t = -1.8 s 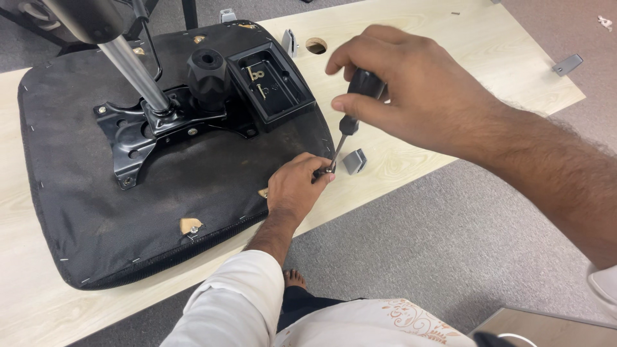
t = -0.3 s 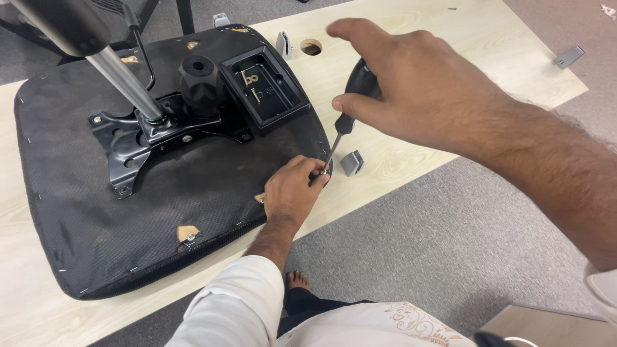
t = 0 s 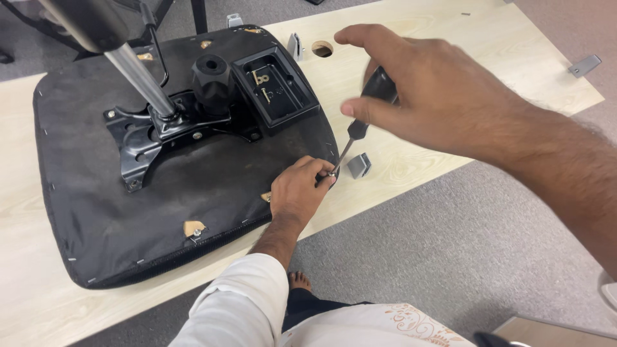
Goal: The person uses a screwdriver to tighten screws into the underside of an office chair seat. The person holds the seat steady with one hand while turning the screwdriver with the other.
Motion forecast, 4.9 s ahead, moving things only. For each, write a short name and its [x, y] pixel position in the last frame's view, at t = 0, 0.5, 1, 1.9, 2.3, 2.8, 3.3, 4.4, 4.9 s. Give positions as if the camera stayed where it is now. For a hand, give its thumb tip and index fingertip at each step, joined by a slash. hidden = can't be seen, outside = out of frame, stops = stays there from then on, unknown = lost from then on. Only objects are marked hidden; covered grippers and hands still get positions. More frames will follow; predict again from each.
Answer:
black-handled screwdriver: [362, 123] [352, 127] [354, 125] [351, 119] [348, 122] stops
right hand: [355, 107]/[355, 37] [355, 124]/[322, 62] [362, 121]/[339, 59] [351, 109]/[331, 54] [349, 115]/[328, 55] [351, 123]/[339, 64] [345, 126]/[335, 75] [351, 127]/[331, 56] [344, 126]/[328, 56]

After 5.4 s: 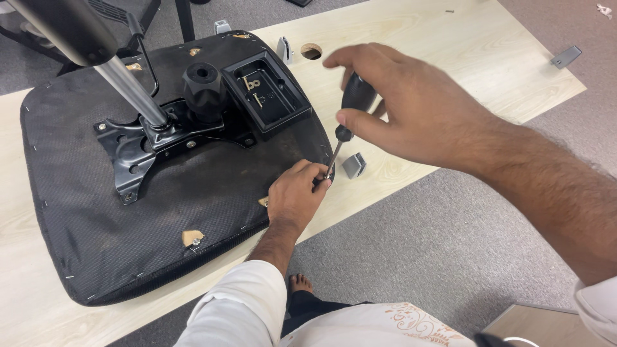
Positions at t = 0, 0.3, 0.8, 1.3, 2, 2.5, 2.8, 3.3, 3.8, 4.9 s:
black-handled screwdriver: [347, 125] [346, 123] [349, 127] [344, 132] [350, 128] [355, 132] [345, 125] [354, 121] [362, 126] [354, 120]
left hand: [328, 183]/[324, 178] [327, 182]/[324, 176] [327, 183]/[324, 176] [325, 182]/[324, 175] [327, 184]/[324, 178] [332, 189]/[326, 179] [331, 188]/[326, 178] [329, 198]/[329, 176] [330, 204]/[328, 176] [332, 214]/[328, 176]
right hand: [349, 115]/[335, 63] [345, 115]/[330, 59] [343, 120]/[324, 61] [352, 130]/[321, 78] [349, 121]/[327, 50] [362, 126]/[345, 79] [341, 115]/[325, 74] [354, 117]/[327, 62] [357, 121]/[348, 79] [351, 109]/[344, 60]

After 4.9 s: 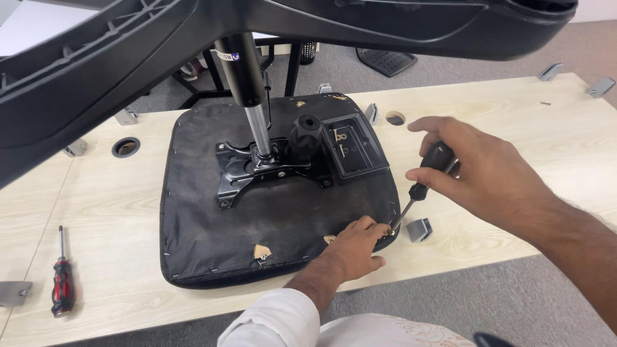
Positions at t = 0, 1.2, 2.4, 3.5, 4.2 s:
right hand: [421, 177]/[422, 137] [422, 159]/[416, 120] [418, 182]/[412, 144] [431, 180]/[428, 143] [422, 189]/[412, 132]

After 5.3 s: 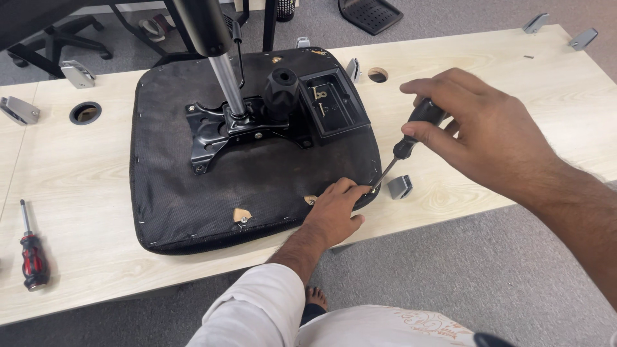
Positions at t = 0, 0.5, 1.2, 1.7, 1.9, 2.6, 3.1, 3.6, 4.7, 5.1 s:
right hand: [412, 136]/[417, 96] [412, 133]/[410, 90] [408, 126]/[415, 73] [408, 134]/[418, 91] [405, 136]/[412, 85] [407, 137]/[408, 92] [408, 136]/[418, 97] [409, 139]/[410, 90] [410, 132]/[404, 85] [404, 133]/[409, 85]

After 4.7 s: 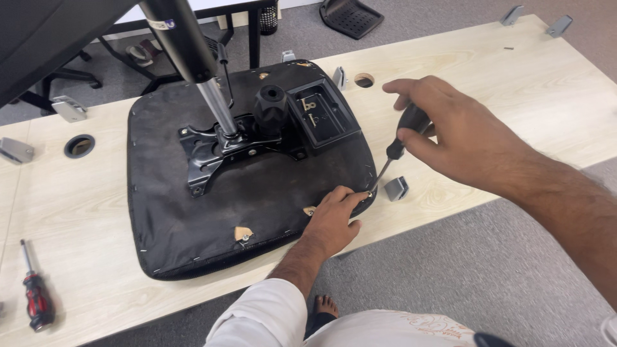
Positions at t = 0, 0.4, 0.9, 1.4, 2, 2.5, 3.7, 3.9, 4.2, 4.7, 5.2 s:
right hand: [399, 134]/[388, 90] [393, 136]/[393, 88] [408, 137]/[402, 86] [389, 147]/[382, 90] [385, 145]/[385, 99] [389, 134]/[373, 90] [382, 136]/[379, 93] [388, 138]/[369, 86] [391, 135]/[368, 85] [395, 135]/[375, 80] [391, 147]/[406, 112]

